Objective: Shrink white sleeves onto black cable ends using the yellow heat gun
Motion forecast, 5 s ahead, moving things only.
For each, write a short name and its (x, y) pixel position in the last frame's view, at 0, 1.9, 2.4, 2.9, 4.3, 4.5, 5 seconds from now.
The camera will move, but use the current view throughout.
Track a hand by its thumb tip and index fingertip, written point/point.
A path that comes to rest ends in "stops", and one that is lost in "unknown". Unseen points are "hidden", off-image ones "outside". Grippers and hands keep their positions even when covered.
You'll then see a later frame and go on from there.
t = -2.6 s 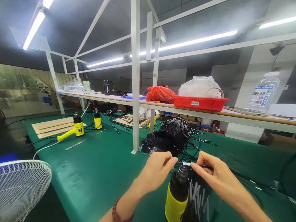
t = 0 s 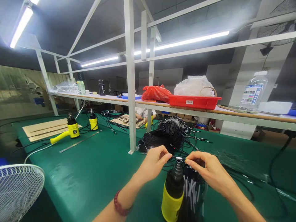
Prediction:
black cable with white sleeve: hidden hidden hidden (172, 178) (179, 158) stops

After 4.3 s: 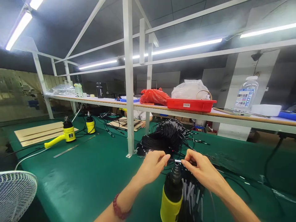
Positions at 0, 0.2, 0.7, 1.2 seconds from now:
right hand: (182, 158)/(188, 166) (182, 158)/(188, 166) (183, 161)/(187, 172) (183, 161)/(187, 173)

